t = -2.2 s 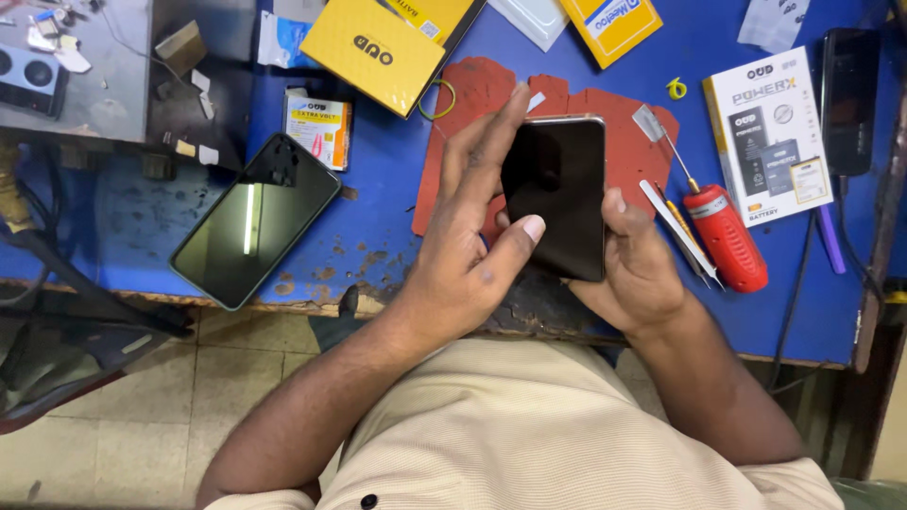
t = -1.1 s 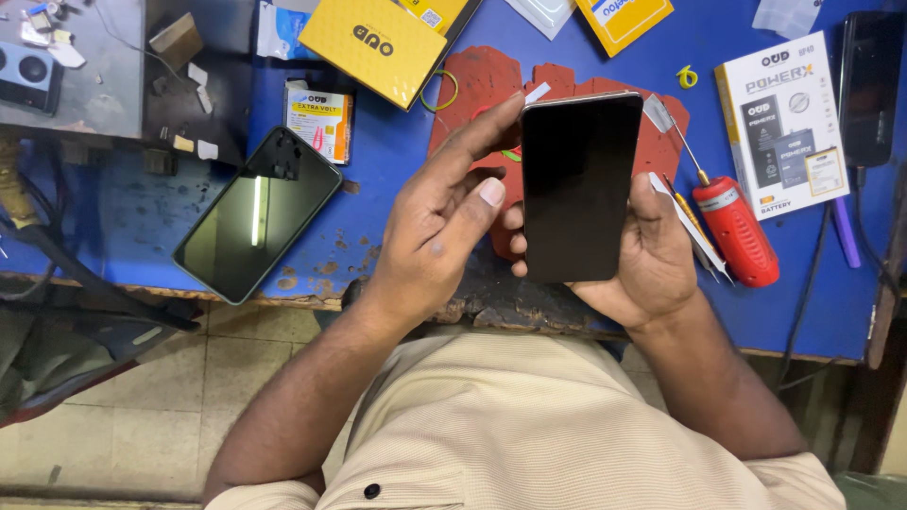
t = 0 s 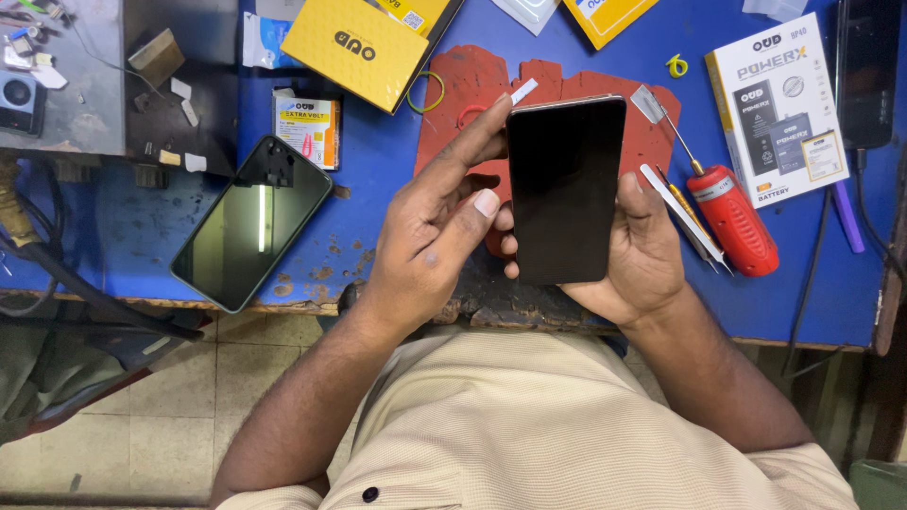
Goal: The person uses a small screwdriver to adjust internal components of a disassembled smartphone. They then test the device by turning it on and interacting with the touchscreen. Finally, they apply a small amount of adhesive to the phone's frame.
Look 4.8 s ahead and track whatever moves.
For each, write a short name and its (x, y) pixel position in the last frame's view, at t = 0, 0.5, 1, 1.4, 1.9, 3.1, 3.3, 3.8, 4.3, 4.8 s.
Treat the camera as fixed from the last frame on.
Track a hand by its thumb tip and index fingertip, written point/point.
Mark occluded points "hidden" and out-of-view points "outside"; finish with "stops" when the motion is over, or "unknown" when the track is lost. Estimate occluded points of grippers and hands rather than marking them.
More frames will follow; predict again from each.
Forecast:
smartphone with open back: (564, 191) (556, 192) (574, 192) (581, 173) (578, 176) (576, 177) (575, 176) (575, 169) (574, 183) (537, 228)
left hand: (490, 198)/(495, 104) (478, 180)/(491, 104) (564, 212)/(575, 119) (550, 285)/(563, 247) (534, 252)/(550, 210) (534, 264)/(540, 194) (544, 272)/(549, 206) (593, 300)/(613, 245) (505, 229)/(512, 175) (410, 139)/(521, 101)
right hand: (638, 173)/(537, 171) (635, 176)/(524, 170) (644, 177)/(552, 138) (667, 170)/(572, 161) (664, 165)/(570, 167) (660, 169)/(566, 164) (659, 166)/(564, 171) (661, 170)/(560, 177) (666, 174)/(554, 168) (634, 208)/(507, 212)

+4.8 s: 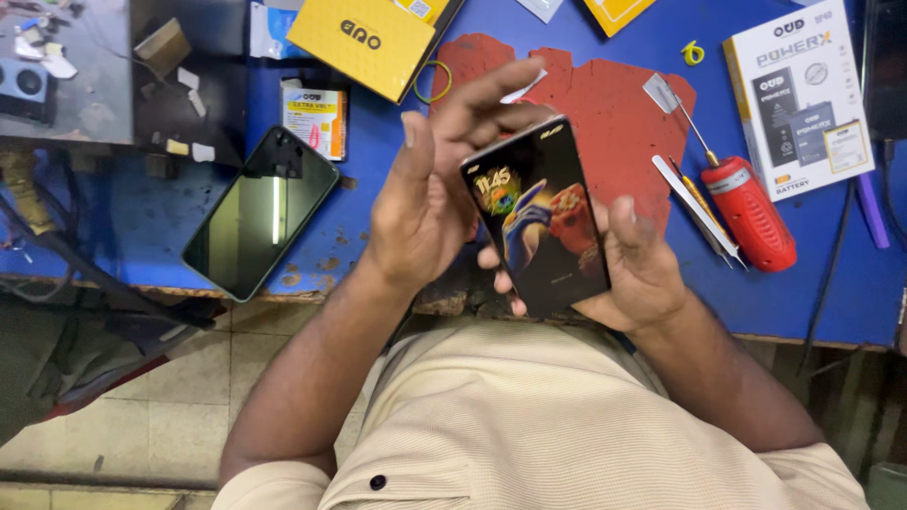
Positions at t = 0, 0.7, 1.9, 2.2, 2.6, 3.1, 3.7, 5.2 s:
smartphone with open back: (539, 217) (516, 235) stops
left hand: (402, 124)/(521, 85) (414, 109)/(535, 106) (409, 118)/(549, 115) (407, 123)/(546, 116) (407, 123)/(547, 113) (407, 124)/(546, 115) (407, 128)/(547, 114) (406, 132)/(543, 125)
right hand: (638, 195)/(509, 200) (608, 215)/(494, 207) (604, 217)/(493, 208) (605, 219)/(495, 210) (606, 219)/(497, 208) (606, 217)/(496, 209) (604, 222)/(496, 213) (597, 226)/(490, 216)

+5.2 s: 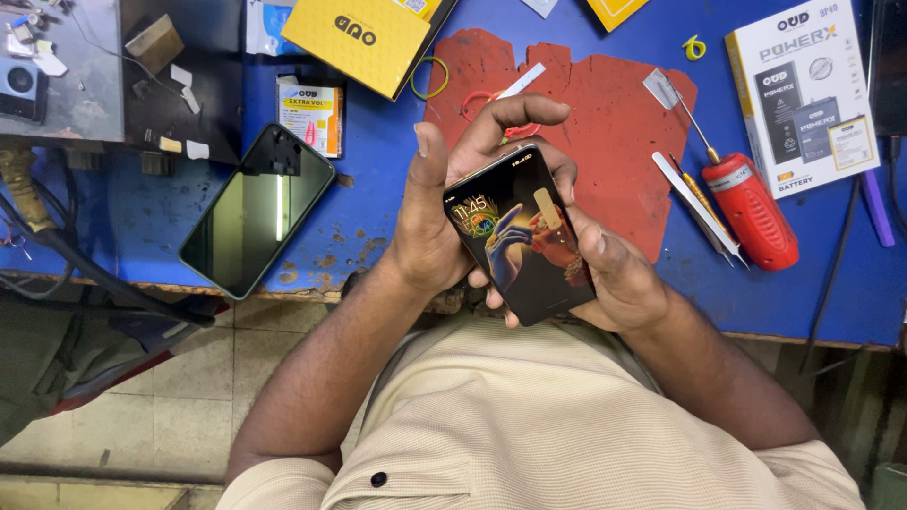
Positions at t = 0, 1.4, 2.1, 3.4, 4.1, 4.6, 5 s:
smartphone with open back: (520, 234) (498, 212) stops
left hand: (407, 130)/(549, 121) (404, 107)/(502, 127) (399, 106)/(503, 130) (401, 104)/(501, 128) (407, 105)/(507, 128) stops
right hand: (603, 227)/(494, 213) (532, 244)/(554, 182) (526, 246)/(550, 184) (532, 248)/(549, 185) (536, 247)/(556, 177) (530, 249)/(543, 167) (532, 251)/(541, 167)

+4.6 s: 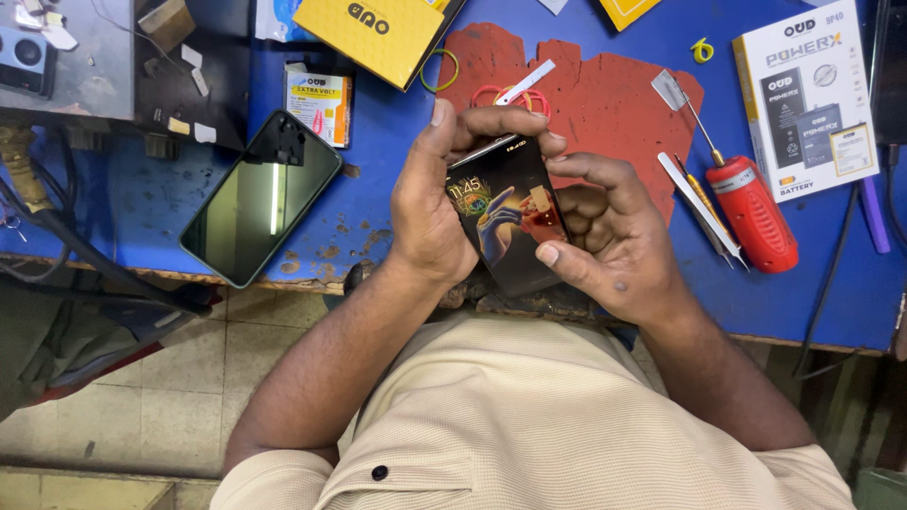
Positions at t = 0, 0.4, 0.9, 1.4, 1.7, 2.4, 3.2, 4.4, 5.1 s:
smartphone with open back: (509, 215) (509, 215) (509, 215) (510, 216) (508, 218) (558, 212) (555, 219) (536, 220) (536, 220)
white phone back cover with dark inside: hidden hidden hidden hidden hidden hidden hidden outside (574, 314)
left hand: (431, 103)/(526, 132) (431, 103)/(525, 133) (431, 105)/(526, 127) (433, 103)/(528, 130) (412, 107)/(519, 137) (483, 247)/(488, 170) (481, 246)/(481, 156) (461, 221)/(452, 154) (497, 297)/(540, 256)
right hand: (542, 248)/(557, 167) (543, 250)/(555, 167) (543, 251)/(556, 169) (542, 252)/(559, 168) (546, 260)/(538, 211) (592, 254)/(570, 215) unknown

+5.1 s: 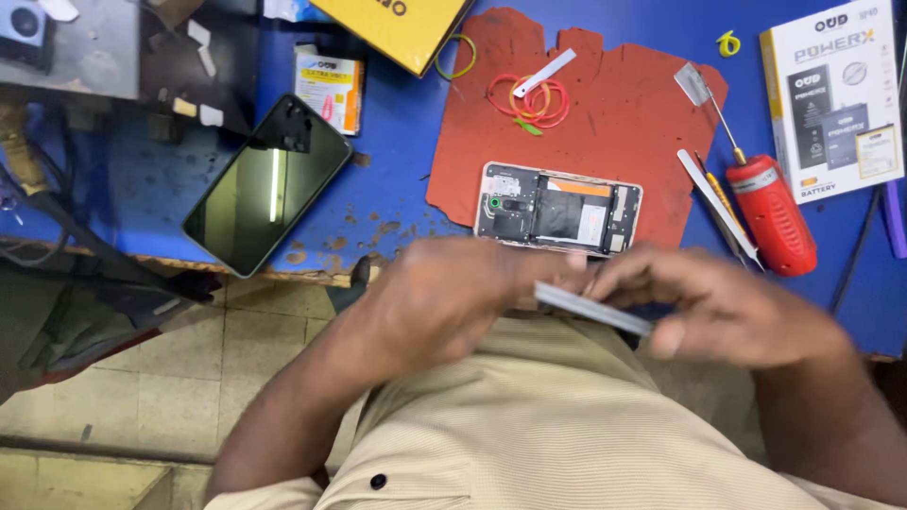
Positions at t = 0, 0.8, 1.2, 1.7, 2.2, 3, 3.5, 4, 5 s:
smartphone with open back: (558, 211) hidden hidden hidden (555, 219) (545, 199) (545, 207) (540, 206) (559, 215)
white phone back cover with dark inside: (595, 309) (559, 212) (557, 212) (557, 210) (557, 195) hidden hidden hidden (559, 203)
left hand: (515, 289)/(564, 247) (502, 264)/(503, 156) (493, 249)/(500, 152) (497, 245)/(502, 148) (509, 230)/(525, 175) (540, 170)/(530, 125) (542, 188)/(541, 139) (542, 187)/(541, 138) (481, 220)/(523, 185)
right hand: (654, 339)/(596, 280) (587, 274)/(573, 215) (586, 272)/(573, 211) (587, 267)/(582, 214) (605, 229)/(596, 190) (575, 237)/(612, 157) (567, 251)/(594, 151) (564, 254)/(591, 153) (593, 255)/(599, 216)

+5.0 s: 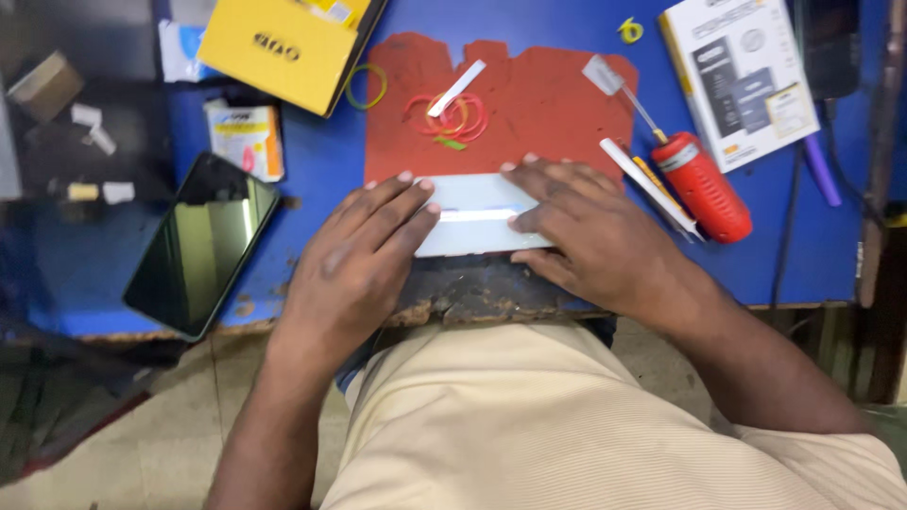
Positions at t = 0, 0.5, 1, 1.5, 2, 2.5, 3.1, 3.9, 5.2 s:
white phone back cover with dark inside: (479, 214) (486, 170) (508, 134) (494, 132) stops
blue and white glue tube: (184, 51) (184, 51) (184, 51) (291, 51) (520, 196) (502, 199) (447, 198) (440, 193) (491, 162)
small white glue cap with pin: hidden hidden hidden (334, 47) (394, 240) (387, 231) (342, 256) stops
yellow OUD box: (279, 48) (279, 48) (291, 38) (338, 8) (331, 47) (331, 47) hidden hidden hidden
left hand: (402, 246)/(433, 207) (353, 242)/(370, 199) (271, 142)/(257, 87) (265, 88)/(260, 44) (459, 248)/(436, 186) (368, 213)/(372, 231) (324, 240)/(329, 257) stops
right hand: (523, 259)/(519, 220) (556, 185)/(535, 155) (539, 124)/(522, 84) (585, 95)/(593, 48) (584, 179)/(576, 156) (544, 201)/(555, 154) (487, 177)/(483, 170) (499, 153)/(473, 160) (564, 126)/(535, 135)

